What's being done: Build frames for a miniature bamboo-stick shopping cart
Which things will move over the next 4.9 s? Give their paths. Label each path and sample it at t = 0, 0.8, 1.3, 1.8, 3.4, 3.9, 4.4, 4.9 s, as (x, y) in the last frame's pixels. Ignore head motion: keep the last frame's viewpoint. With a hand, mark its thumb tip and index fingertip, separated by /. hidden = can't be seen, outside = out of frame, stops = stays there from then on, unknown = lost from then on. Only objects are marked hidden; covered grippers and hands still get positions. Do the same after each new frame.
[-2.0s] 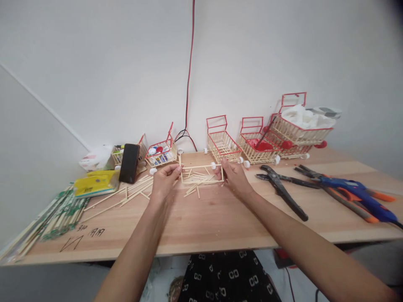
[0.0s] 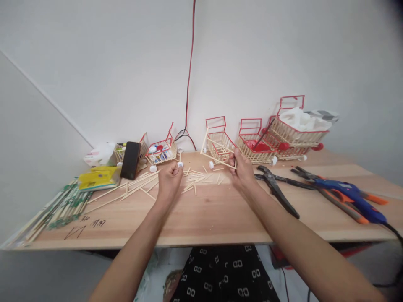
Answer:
rectangular bamboo-stick frame: (220, 150) (219, 151) (217, 152) (216, 154) (217, 153) (216, 154) (213, 156) (206, 166)
left hand: (182, 167)/(175, 176) (232, 266)/(231, 223) (181, 207)/(189, 194) (219, 210)/(220, 216) (194, 203)/(197, 209) unknown
right hand: (237, 146)/(231, 158) (237, 145)/(231, 157) (234, 147)/(229, 157) (234, 145)/(229, 157) (236, 145)/(230, 157) (235, 146)/(230, 158) (234, 147)/(228, 159) (223, 153)/(219, 165)

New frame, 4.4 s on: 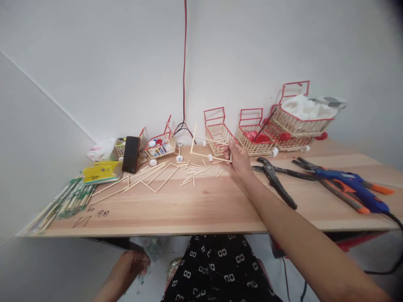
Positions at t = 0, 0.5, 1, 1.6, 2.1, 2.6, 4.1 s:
rectangular bamboo-stick frame: (211, 148) (204, 159) (201, 165) (201, 164) (198, 166) stops
left hand: (151, 258)/(143, 266) (180, 152)/(183, 154) (185, 156)/(187, 165) (184, 159)/(181, 157) (180, 161)/(178, 158) (183, 157)/(181, 158) (180, 156)/(179, 158)
right hand: (231, 138)/(226, 151) (221, 145)/(218, 157) (216, 150)/(214, 162) (216, 149)/(215, 161) (213, 153)/(212, 164) stops

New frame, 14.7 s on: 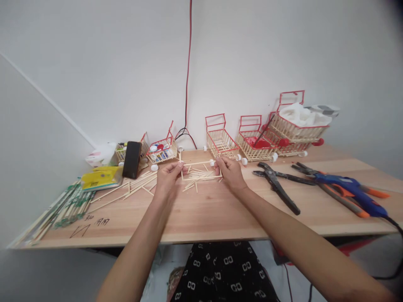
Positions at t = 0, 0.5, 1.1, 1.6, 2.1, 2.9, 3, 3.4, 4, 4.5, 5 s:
rectangular bamboo-stick frame: (201, 170) (199, 170) (212, 153) (211, 153) (206, 160) (199, 169) (199, 169) (201, 170) (197, 168) (190, 159) (187, 156)
left hand: (185, 163)/(184, 165) (182, 162)/(182, 162) (177, 163)/(172, 174) (182, 166)/(174, 170) (175, 158)/(178, 168) (184, 163)/(185, 167) (185, 163)/(185, 168) (185, 164)/(187, 168) (181, 164)/(182, 166) (174, 162)/(173, 162) (171, 161)/(169, 161)
right hand: (216, 158)/(215, 168) (215, 159)/(213, 168) (230, 148)/(226, 157) (229, 148)/(225, 157) (224, 150)/(221, 160) (216, 157)/(214, 166) (216, 157)/(214, 166) (217, 157)/(215, 166) (223, 152)/(216, 164) (225, 151)/(221, 162) (227, 151)/(224, 161)

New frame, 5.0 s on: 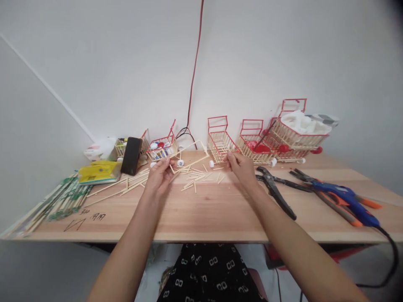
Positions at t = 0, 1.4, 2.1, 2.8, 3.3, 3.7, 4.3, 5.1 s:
rectangular bamboo-stick frame: (188, 156) (203, 169) (202, 171) (201, 173) (201, 172) (200, 172) (200, 172) (204, 169)
left hand: (172, 159)/(170, 160) (186, 164)/(184, 161) (184, 166)/(185, 162) (182, 168)/(184, 165) (184, 166)/(185, 164) (183, 167)/(185, 165) (182, 168)/(183, 165) (185, 166)/(187, 166)
right hand: (228, 153)/(225, 163) (221, 158)/(220, 169) (217, 161)/(217, 171) (215, 163)/(216, 173) (216, 162)/(216, 171) (215, 162)/(215, 172) (215, 163)/(215, 172) (219, 159)/(219, 169)

